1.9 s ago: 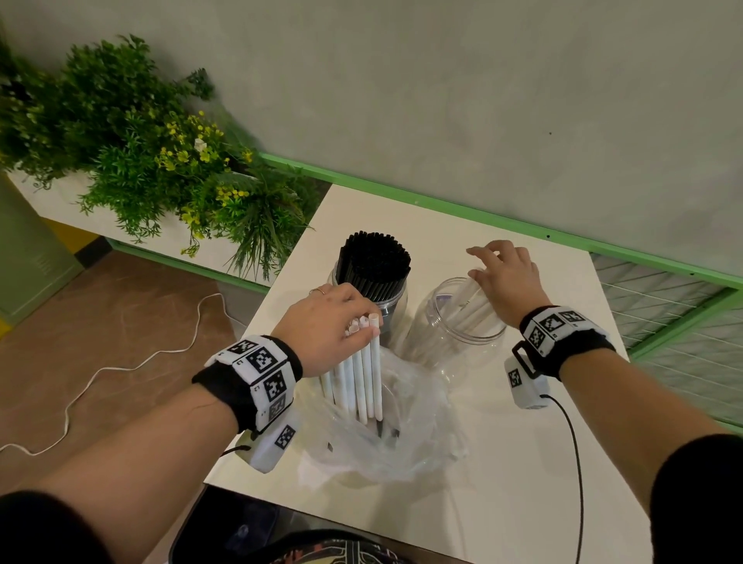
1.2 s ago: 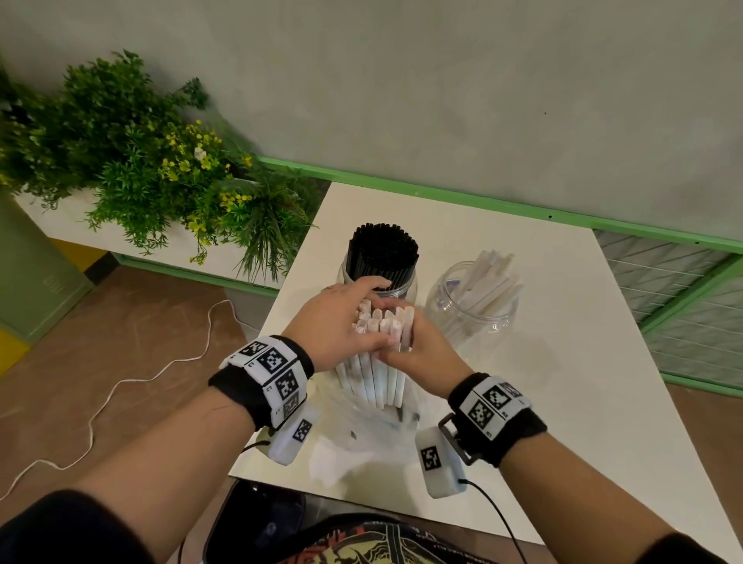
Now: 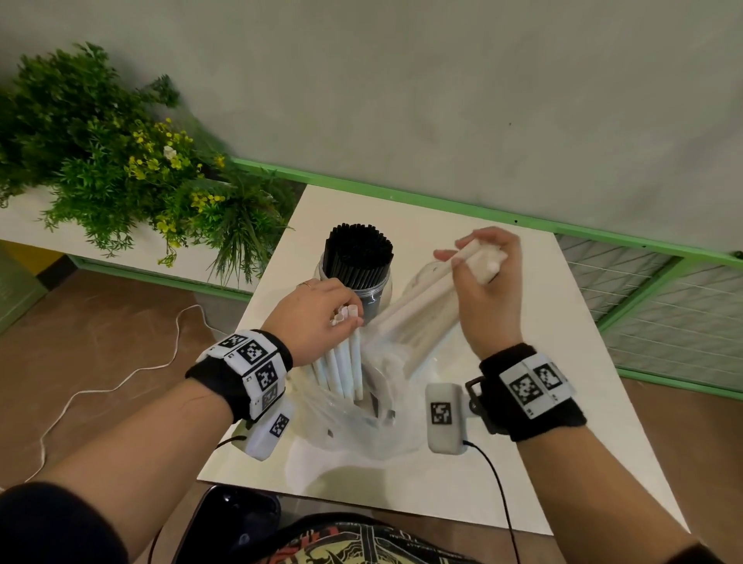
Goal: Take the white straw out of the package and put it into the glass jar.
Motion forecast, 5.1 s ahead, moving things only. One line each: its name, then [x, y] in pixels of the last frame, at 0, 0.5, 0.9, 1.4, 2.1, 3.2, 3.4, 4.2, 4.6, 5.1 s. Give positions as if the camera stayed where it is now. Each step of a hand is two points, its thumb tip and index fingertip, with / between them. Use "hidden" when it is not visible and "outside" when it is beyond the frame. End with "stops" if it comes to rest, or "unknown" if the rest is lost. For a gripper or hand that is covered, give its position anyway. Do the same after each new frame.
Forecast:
handful of white wrapped straws: [430, 297] [505, 228] [451, 279] [440, 297] hidden hidden hidden hidden hidden hidden
left hand: [360, 317]/[358, 320] [360, 316]/[359, 318] [361, 314]/[360, 317] [358, 314]/[358, 316] [356, 314]/[356, 317] [358, 314]/[359, 319] [358, 315]/[359, 319] [370, 321]/[363, 308] [342, 341]/[336, 294] [341, 344]/[344, 302]
right hand: [463, 261]/[477, 236] [546, 193]/[567, 162] [473, 240]/[480, 220] [463, 264]/[462, 253] [474, 271]/[473, 253] [451, 242]/[450, 231] [429, 261]/[439, 234] [433, 247]/[440, 225] [334, 353]/[336, 296] [334, 350]/[342, 301]

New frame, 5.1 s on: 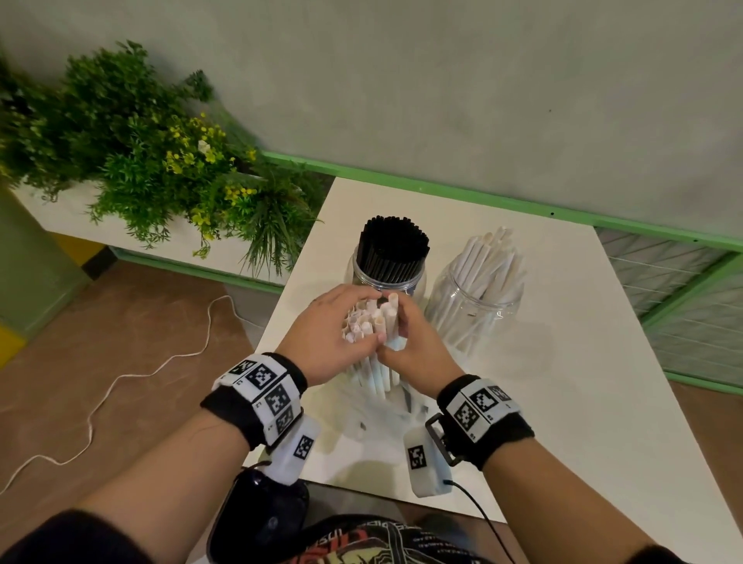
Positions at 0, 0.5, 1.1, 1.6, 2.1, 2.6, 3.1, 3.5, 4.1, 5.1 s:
handful of white wrapped straws: hidden [394, 343] [397, 336] [485, 250] [535, 224] [474, 281] hidden hidden hidden hidden
left hand: [379, 338]/[382, 296] [374, 326]/[376, 311] [380, 319]/[379, 308] [390, 310]/[386, 300] [393, 308]/[388, 299] [396, 310]/[390, 301] [393, 310]/[388, 301] [390, 309]/[386, 299] [391, 308]/[385, 300] [388, 323]/[383, 289]
right hand: [371, 344]/[378, 295] [377, 334]/[379, 308] [392, 316]/[389, 280] [526, 210]/[537, 175] [589, 178]/[605, 143] [490, 249]/[493, 229] [511, 262]/[502, 242] [480, 248]/[491, 210] [473, 233]/[483, 227] [381, 339]/[386, 286]

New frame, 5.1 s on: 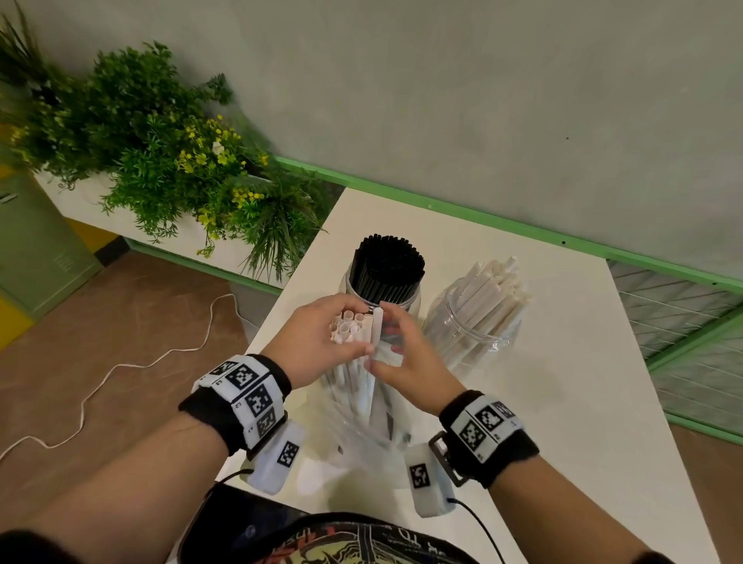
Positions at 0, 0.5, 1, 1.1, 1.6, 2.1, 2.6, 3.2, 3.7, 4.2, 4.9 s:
bundle of white wrapped straws: [356, 365] [343, 369] [342, 378] [344, 380] [336, 374] [342, 372] stops
handful of white wrapped straws: hidden [368, 364] [376, 361] [378, 361] [373, 368] [402, 354] [541, 239] [503, 280] hidden hidden hidden
left hand: [371, 348]/[369, 312] [348, 353]/[360, 322] [352, 340]/[361, 333] [356, 342]/[369, 334] [355, 348]/[344, 322] [349, 333]/[365, 312] [349, 329]/[372, 317] [350, 328]/[374, 321] stops
right hand: [363, 363]/[375, 308] [353, 359]/[364, 317] [362, 344]/[374, 314] [365, 339]/[385, 293] [347, 358]/[374, 300] [392, 315]/[411, 279] [578, 206]/[622, 170] [527, 244]/[554, 217] [522, 262]/[539, 249] [482, 272]/[483, 248] [499, 301]/[493, 278]

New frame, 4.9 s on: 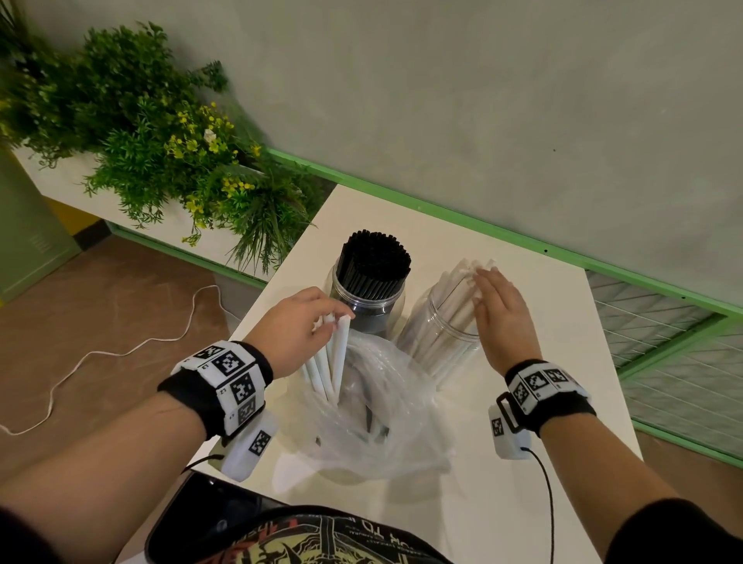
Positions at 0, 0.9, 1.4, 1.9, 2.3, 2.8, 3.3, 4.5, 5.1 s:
bundle of white wrapped straws: [329, 362] [329, 362] [328, 360] [328, 362] [326, 361] [327, 361] [327, 360] [311, 370] [322, 366]
handful of white wrapped straws: hidden hidden hidden hidden hidden hidden hidden [339, 360] [478, 286]
left hand: [334, 321]/[352, 316] [334, 320]/[352, 316] [330, 319]/[351, 313] [330, 318]/[350, 312] [328, 319]/[348, 313] [330, 318]/[350, 312] [331, 318]/[352, 312] [324, 346]/[322, 334] [338, 332]/[338, 336]
right hand: [480, 300]/[476, 279] [457, 282]/[485, 241] [444, 284]/[469, 260] [456, 261]/[468, 251] [442, 298]/[456, 267] [440, 285]/[451, 261] [464, 266]/[468, 260] [322, 352]/[320, 330] [491, 243]/[513, 229]

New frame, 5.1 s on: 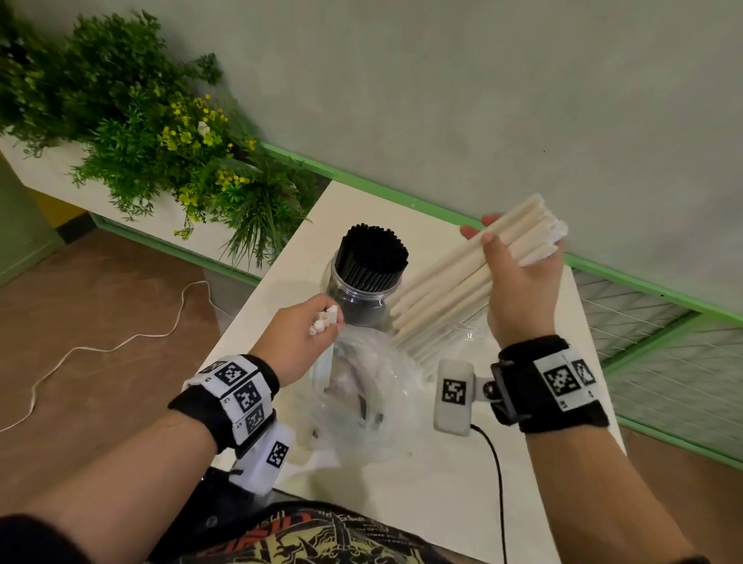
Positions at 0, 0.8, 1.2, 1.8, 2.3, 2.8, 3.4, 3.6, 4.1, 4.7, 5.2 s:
bundle of white wrapped straws: [323, 355] [327, 351] [327, 349] [330, 348] [331, 347] [333, 349] [324, 348] [313, 348] [321, 342] [529, 256] hidden
handful of white wrapped straws: [476, 277] [461, 288] hidden hidden hidden hidden hidden hidden hidden hidden hidden
left hand: [338, 322]/[339, 326] [348, 321]/[344, 321] [346, 318]/[345, 320] [348, 318]/[346, 321] [350, 320]/[347, 322] [352, 323]/[348, 328] [339, 322]/[340, 323] [328, 322]/[327, 318] [336, 322]/[343, 314] [283, 318]/[289, 294] unknown
right hand: [489, 235]/[510, 222] [485, 243]/[519, 224] [463, 278]/[460, 253] [453, 299]/[465, 262] [448, 262]/[466, 252] [454, 259]/[460, 252] [430, 275]/[439, 245] [340, 362]/[339, 325] [297, 371]/[304, 329] [486, 254]/[478, 247] unknown

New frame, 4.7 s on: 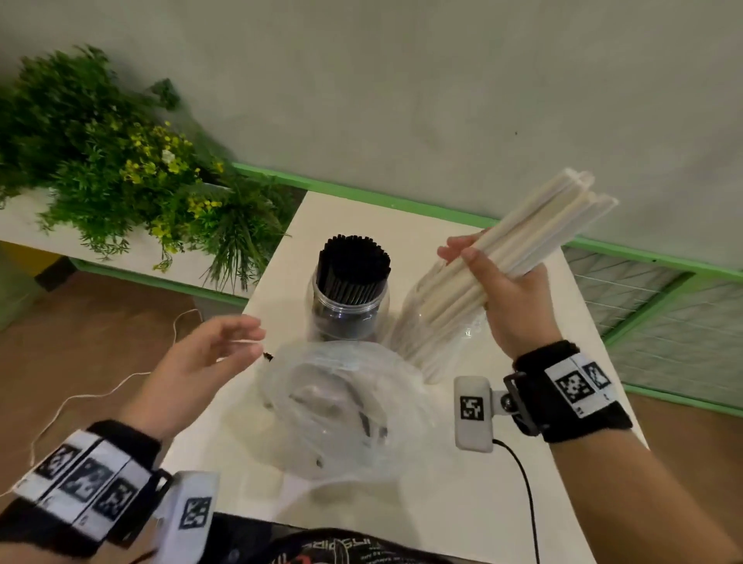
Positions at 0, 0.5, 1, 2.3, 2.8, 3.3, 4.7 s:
clear plastic bag: [345, 409] [345, 409] [345, 409] [345, 409] [345, 409] [345, 409] [357, 357]

